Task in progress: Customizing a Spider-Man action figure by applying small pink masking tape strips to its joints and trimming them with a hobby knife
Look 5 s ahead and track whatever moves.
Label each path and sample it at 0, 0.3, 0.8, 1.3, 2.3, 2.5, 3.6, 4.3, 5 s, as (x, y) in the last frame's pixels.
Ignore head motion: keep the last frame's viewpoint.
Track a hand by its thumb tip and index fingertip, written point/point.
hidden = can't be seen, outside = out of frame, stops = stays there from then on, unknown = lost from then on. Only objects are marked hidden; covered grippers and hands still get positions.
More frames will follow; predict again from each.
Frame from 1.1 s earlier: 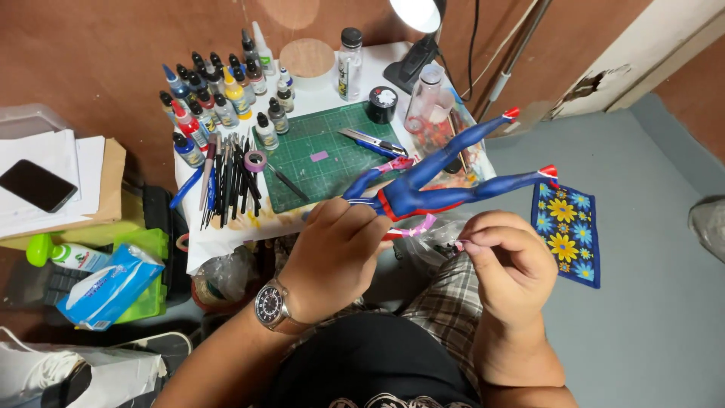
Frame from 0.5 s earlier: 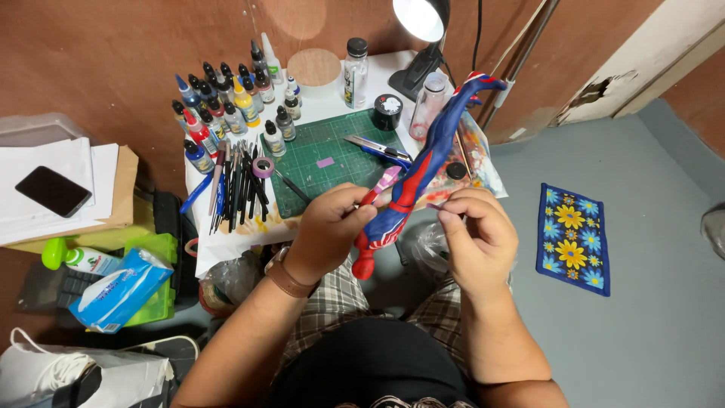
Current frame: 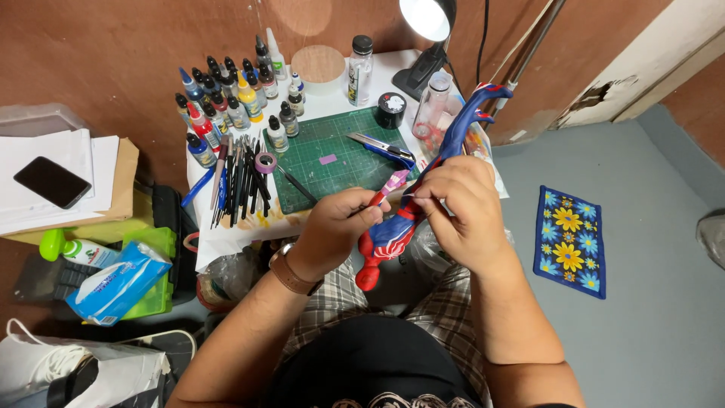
left hand: (380, 209)/(385, 215) (382, 207)/(387, 213) (383, 214)/(391, 210) (383, 216)/(392, 210) (384, 219)/(392, 216) (384, 218)/(393, 217) (383, 219)/(389, 225) (389, 227)/(389, 225) (403, 242)/(401, 229)
right hand: (414, 193)/(417, 195) (406, 193)/(417, 196) (408, 191)/(418, 194) (407, 190)/(418, 195) (406, 188)/(415, 193) (403, 189)/(414, 194) (402, 193)/(415, 186) (421, 221)/(435, 212) (429, 231)/(419, 227)

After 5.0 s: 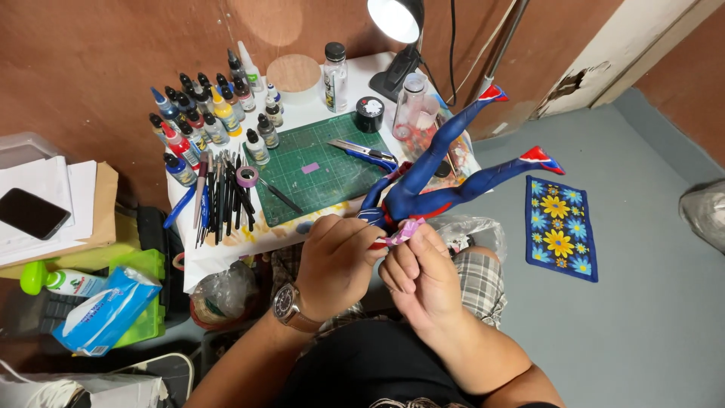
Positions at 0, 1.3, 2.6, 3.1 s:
red and blue Spider-Man action figure: (399, 204) (386, 205) (385, 208) (379, 181)
left hand: (388, 246)/(385, 233) (370, 241)/(378, 229) (388, 174)/(382, 182) (383, 220)/(355, 174)
right hand: (414, 233)/(403, 229) (427, 252)/(437, 214) (387, 218)/(403, 222) (380, 227)/(378, 205)

